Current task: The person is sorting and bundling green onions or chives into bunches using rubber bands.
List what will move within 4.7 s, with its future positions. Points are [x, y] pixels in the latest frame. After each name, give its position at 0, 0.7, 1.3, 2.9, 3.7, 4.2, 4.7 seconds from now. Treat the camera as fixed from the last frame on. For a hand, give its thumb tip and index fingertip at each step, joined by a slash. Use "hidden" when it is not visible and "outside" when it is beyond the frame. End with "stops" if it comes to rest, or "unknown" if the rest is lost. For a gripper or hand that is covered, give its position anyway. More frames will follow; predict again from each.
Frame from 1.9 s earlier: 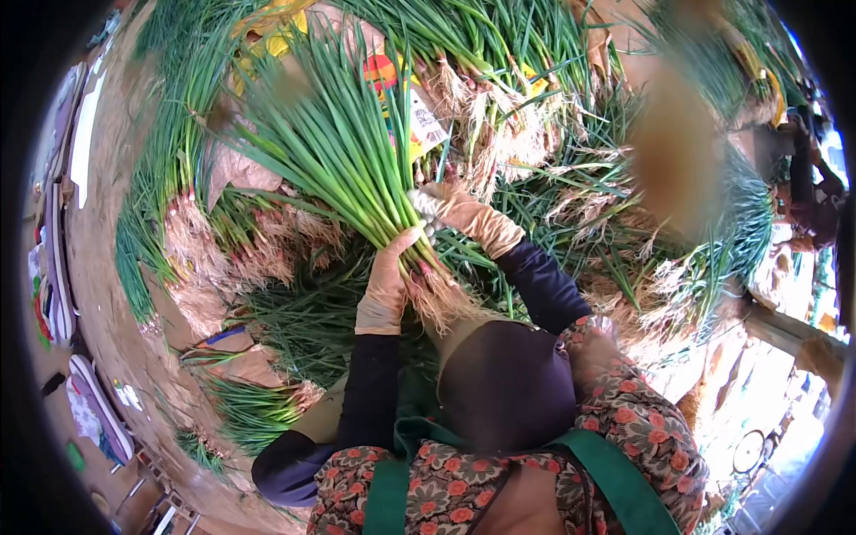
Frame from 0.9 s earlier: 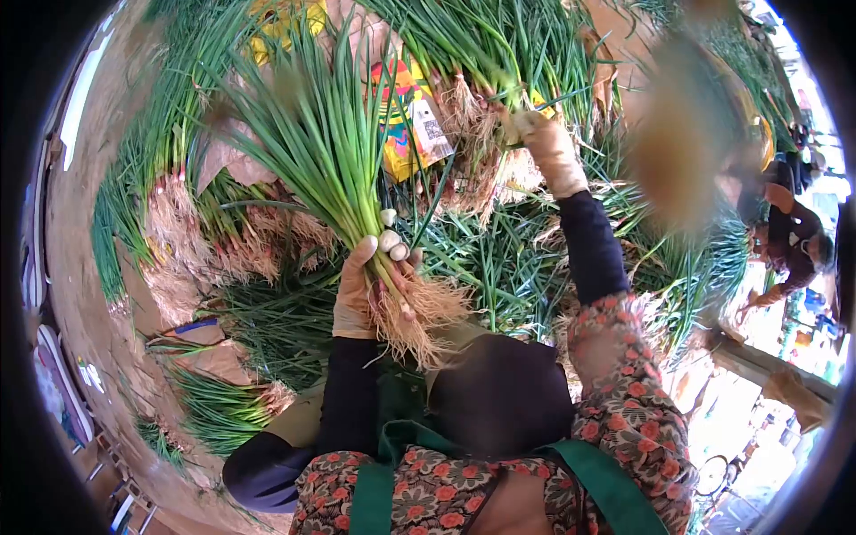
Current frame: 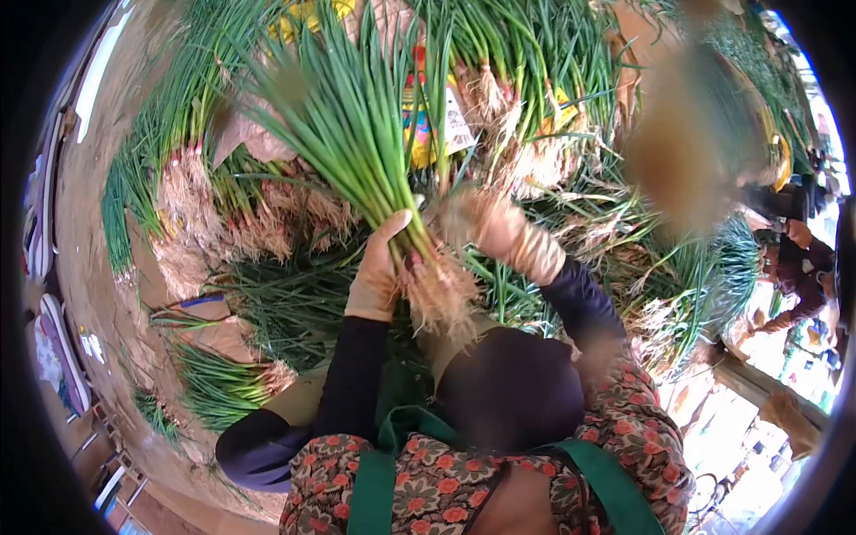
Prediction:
large bunch of green onions: [368, 167] [375, 180] [380, 180] [375, 186] [376, 192] [360, 193] [355, 179]
single green onion: hidden hidden hidden hidden [441, 173] [430, 160] [425, 134]
left hand: [403, 214]/[419, 199] [402, 229]/[421, 221] [405, 231]/[420, 225] [385, 235]/[416, 215] [382, 239]/[419, 228] [378, 239]/[410, 226] [386, 244]/[411, 233]
right hand: [462, 217]/[455, 201] [437, 200]/[437, 211] [419, 173]/[412, 189] [538, 216]/[537, 206] [436, 206]/[432, 199] [439, 204]/[437, 195] [452, 184]/[450, 178]

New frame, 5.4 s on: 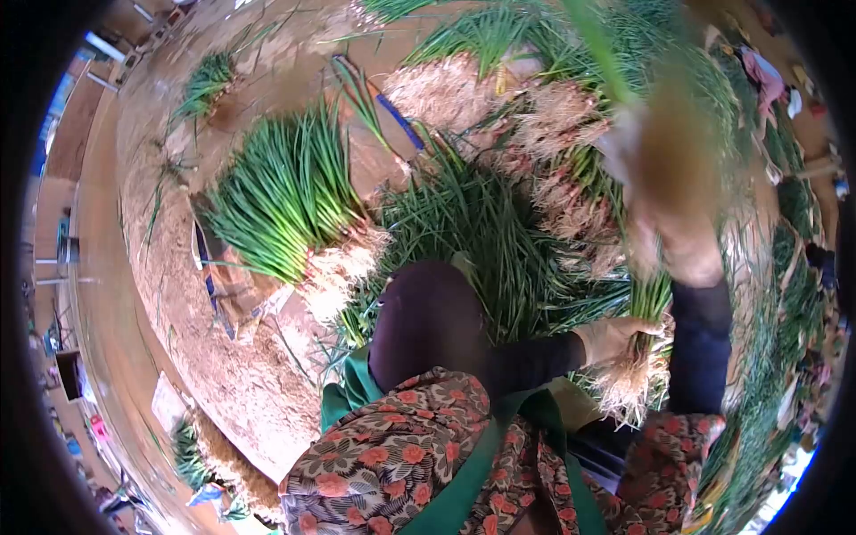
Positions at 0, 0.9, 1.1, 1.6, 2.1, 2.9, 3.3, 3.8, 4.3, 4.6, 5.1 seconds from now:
large bunch of green onions: [647, 288] [654, 143] [425, 44] [290, 198] [321, 173] hidden hidden hidden hidden hidden hidden
left hand: [656, 324]/[657, 335] [651, 292]/[664, 290] [494, 107]/[496, 82] [320, 213]/[324, 215] [334, 227]/[330, 217] [527, 249]/[523, 243] [523, 181]/[514, 185] [660, 292]/[658, 290] [641, 328]/[640, 326] [623, 316]/[624, 315] [638, 330]/[633, 341]
right hand: [638, 135]/[635, 105] [759, 331]/[746, 305] [745, 335]/[726, 321] [672, 372]/[673, 372] [629, 407]/[630, 405] [569, 382]/[573, 375] [623, 369]/[628, 361] [670, 314]/[675, 314] [640, 353]/[638, 349] [648, 327]/[643, 329] [639, 321]/[635, 321]

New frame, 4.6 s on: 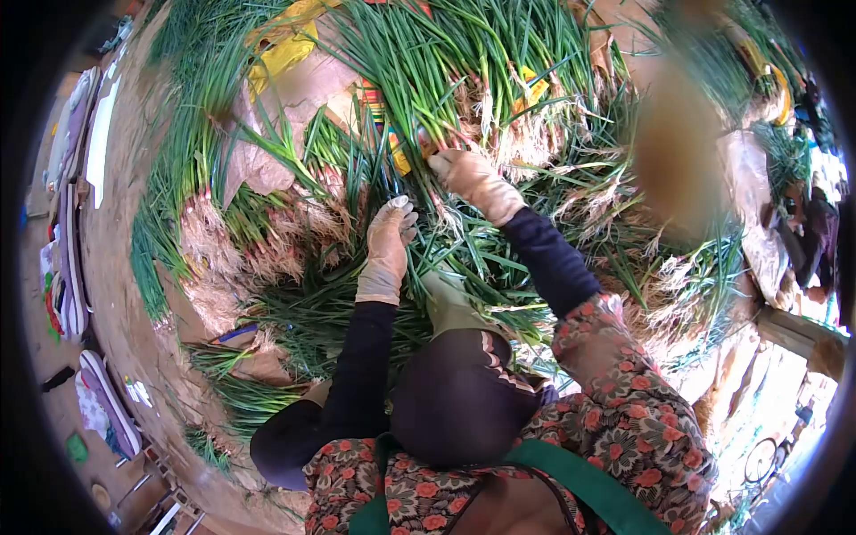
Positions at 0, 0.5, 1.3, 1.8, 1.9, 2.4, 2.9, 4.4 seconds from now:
bunch of green onions: hidden [401, 170] [349, 184] [378, 187] [378, 190] [358, 187] [377, 188] [375, 180]
left hand: [400, 208]/[405, 200] [410, 204]/[426, 213] [393, 208]/[404, 202] [413, 215]/[423, 219] [415, 220]/[424, 226] [394, 211]/[408, 205] [401, 216]/[419, 217] [406, 213]/[409, 205]
right hand: [432, 163]/[442, 162] [418, 177]/[421, 180] [453, 147]/[459, 142] [413, 193]/[410, 213] [411, 179]/[406, 197] [434, 163]/[442, 160] [413, 187]/[404, 203] [422, 191]/[413, 201]

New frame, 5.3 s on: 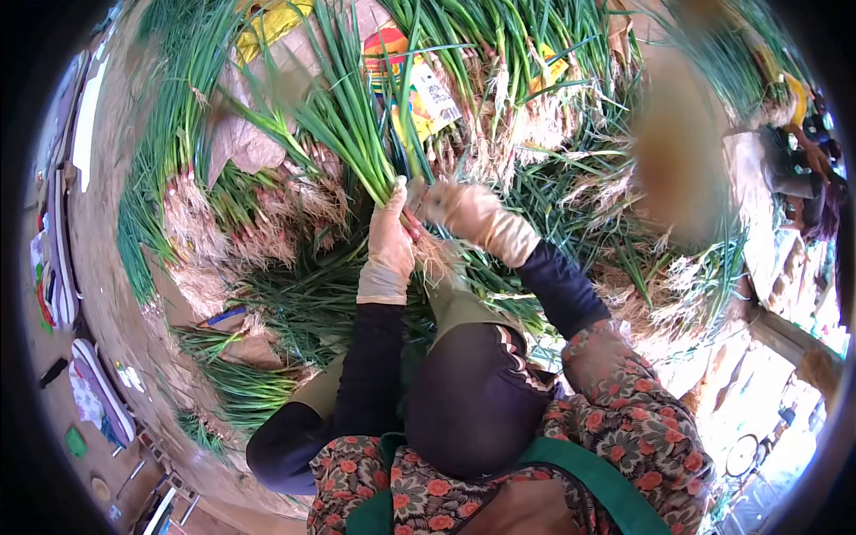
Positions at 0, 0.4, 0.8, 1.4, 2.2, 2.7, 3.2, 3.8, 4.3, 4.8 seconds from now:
bunch of green onions: [368, 154] [358, 152] [374, 164] [343, 167] [331, 154] [331, 140] [369, 160] [376, 169] [286, 154] [331, 152]
left hand: [398, 189]/[407, 190] [388, 185]/[403, 174] [418, 197]/[418, 195] [377, 214]/[377, 186] [382, 186]/[380, 177] [397, 181]/[401, 173] [416, 206]/[418, 205] [403, 216]/[417, 212] [327, 219]/[326, 233] [388, 189]/[393, 192]
right hand: [439, 211]/[434, 198] [468, 143]/[479, 138] [431, 180]/[427, 184] [411, 245]/[412, 239] [554, 151]/[553, 139] [446, 153]/[458, 151] [429, 196]/[423, 192] [423, 159]/[401, 172] [430, 255]/[435, 250] [414, 235]/[410, 220]

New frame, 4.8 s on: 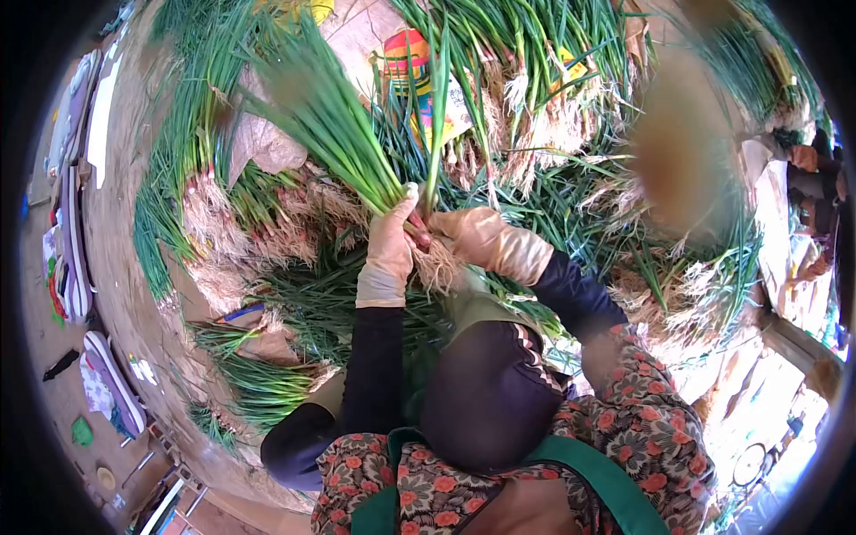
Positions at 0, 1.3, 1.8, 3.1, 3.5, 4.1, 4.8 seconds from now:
bunch of green onions: [354, 154] [387, 166] [391, 172] [387, 166] [359, 164] [359, 148] [373, 154]
left hand: [411, 192]/[416, 195] [411, 215]/[412, 242] [425, 222]/[436, 236] [438, 214]/[448, 207] [408, 214]/[419, 201] [409, 185]/[420, 179] [414, 199]/[427, 217]
right hand: [436, 238]/[432, 222] [430, 165]/[411, 184] [439, 183]/[418, 191] [454, 188]/[437, 205] [446, 205]/[434, 198] [442, 222]/[435, 214] [420, 154]/[413, 172]

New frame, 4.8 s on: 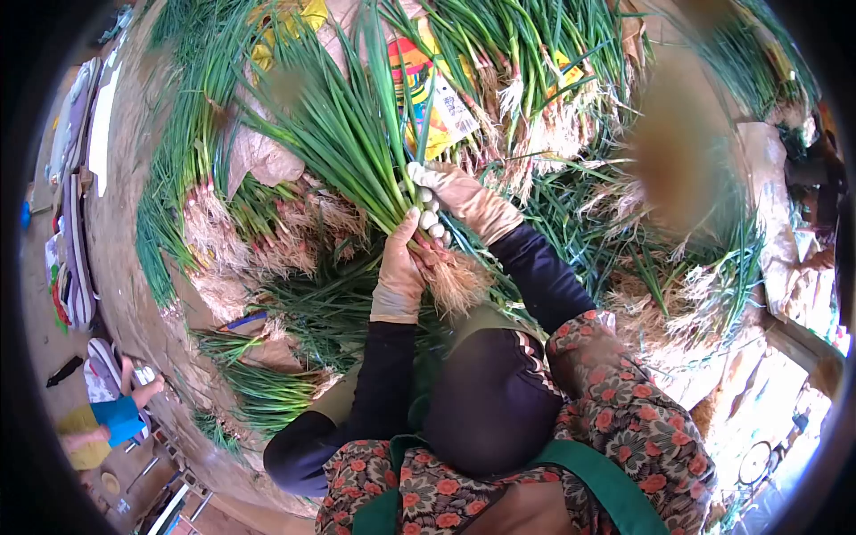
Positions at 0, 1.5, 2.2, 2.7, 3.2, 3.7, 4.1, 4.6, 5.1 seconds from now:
bunch of green onions: [368, 167] [372, 155] [367, 159] [382, 153] [391, 167] [385, 169] [368, 162] [392, 164] [389, 168]
left hand: [410, 211]/[423, 228] [419, 205]/[431, 199] [386, 216]/[408, 187] [428, 206]/[446, 198] [437, 214]/[449, 215] [413, 221]/[435, 202] [415, 211]/[435, 202] [435, 220]/[446, 219] [414, 218]/[438, 202]
right hand: [415, 166]/[409, 184] [458, 225]/[444, 216] [474, 236]/[475, 225] [472, 204]/[479, 192] [475, 174]/[470, 184] [517, 219]/[526, 201] [476, 187]/[475, 171] [450, 185]/[447, 206] [507, 158]/[517, 158]

